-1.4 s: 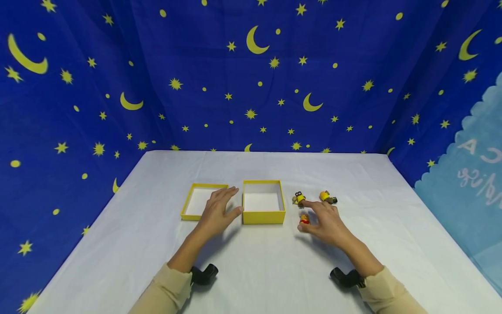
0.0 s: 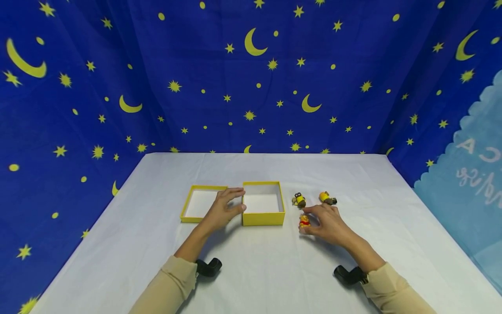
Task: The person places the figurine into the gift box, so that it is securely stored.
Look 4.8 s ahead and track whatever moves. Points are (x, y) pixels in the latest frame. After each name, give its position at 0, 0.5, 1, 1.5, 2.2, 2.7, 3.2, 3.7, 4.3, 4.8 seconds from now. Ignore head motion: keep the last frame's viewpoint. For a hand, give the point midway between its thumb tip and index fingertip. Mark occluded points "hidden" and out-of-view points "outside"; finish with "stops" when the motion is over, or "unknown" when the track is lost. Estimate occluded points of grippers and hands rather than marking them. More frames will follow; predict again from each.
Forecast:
Winnie the Pooh figurine with red shirt: (304, 222) (304, 222) (304, 222) (305, 223) (302, 218) (299, 211) (292, 204) (285, 200) (276, 198) (267, 196)
right hand: (300, 221) (300, 221) (301, 223) (301, 223) (298, 219) (295, 212) (287, 204) (281, 200) (271, 197) (262, 196)

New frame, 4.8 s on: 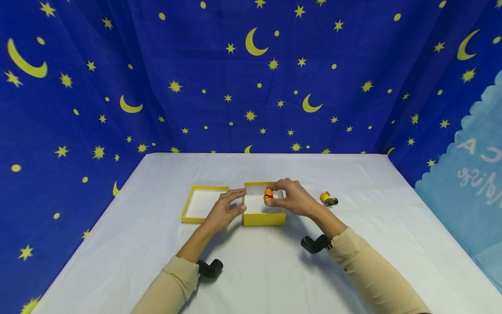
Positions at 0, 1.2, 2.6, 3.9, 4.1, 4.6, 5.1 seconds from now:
Winnie the Pooh figurine with red shirt: (268, 196) (259, 195) (252, 201) (250, 206) stops
right hand: (263, 196) (254, 196) (247, 201) (247, 208) stops

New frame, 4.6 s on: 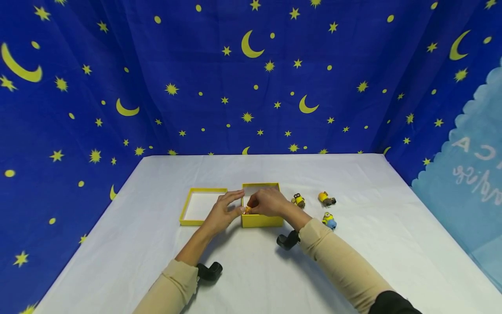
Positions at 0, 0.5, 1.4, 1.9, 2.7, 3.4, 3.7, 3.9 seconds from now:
right hand: (245, 211) (245, 211) (254, 196) (270, 191) (301, 202) (318, 211) (320, 214) (322, 216)

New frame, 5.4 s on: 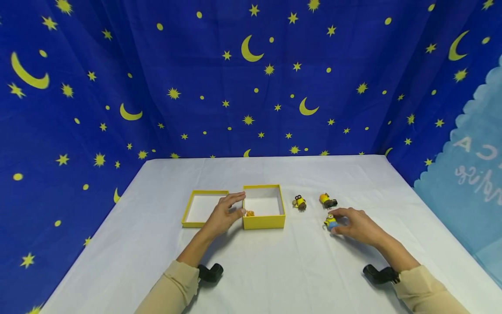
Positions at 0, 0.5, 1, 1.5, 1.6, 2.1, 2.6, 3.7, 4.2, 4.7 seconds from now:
minion figurine in blue overalls: (331, 223) (330, 221) (324, 212) (317, 207) (315, 205) (307, 200) (298, 198) (279, 197) (273, 199) (270, 203)
right hand: (327, 222) (327, 220) (321, 212) (313, 206) (311, 205) (303, 200) (295, 198) (276, 196) (270, 199) (267, 202)

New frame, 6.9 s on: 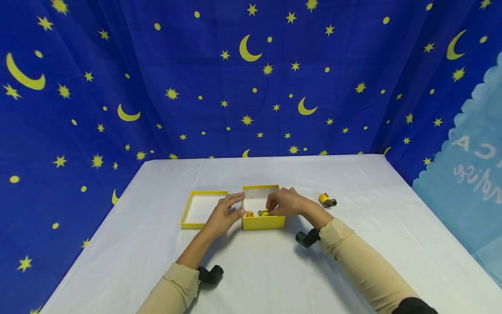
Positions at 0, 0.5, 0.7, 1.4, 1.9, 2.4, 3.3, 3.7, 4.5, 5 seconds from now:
right hand: (266, 214) (264, 213) (263, 212) (259, 208) (259, 211) (258, 213) (262, 215) (264, 216) (266, 201) (278, 190)

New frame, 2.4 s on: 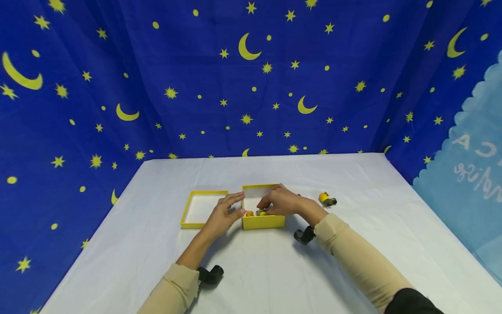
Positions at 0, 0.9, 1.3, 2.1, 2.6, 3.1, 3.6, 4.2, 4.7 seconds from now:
right hand: (258, 212) (262, 215) (264, 215) (266, 201) (278, 190) (289, 191) (295, 195) (296, 200) (295, 201)

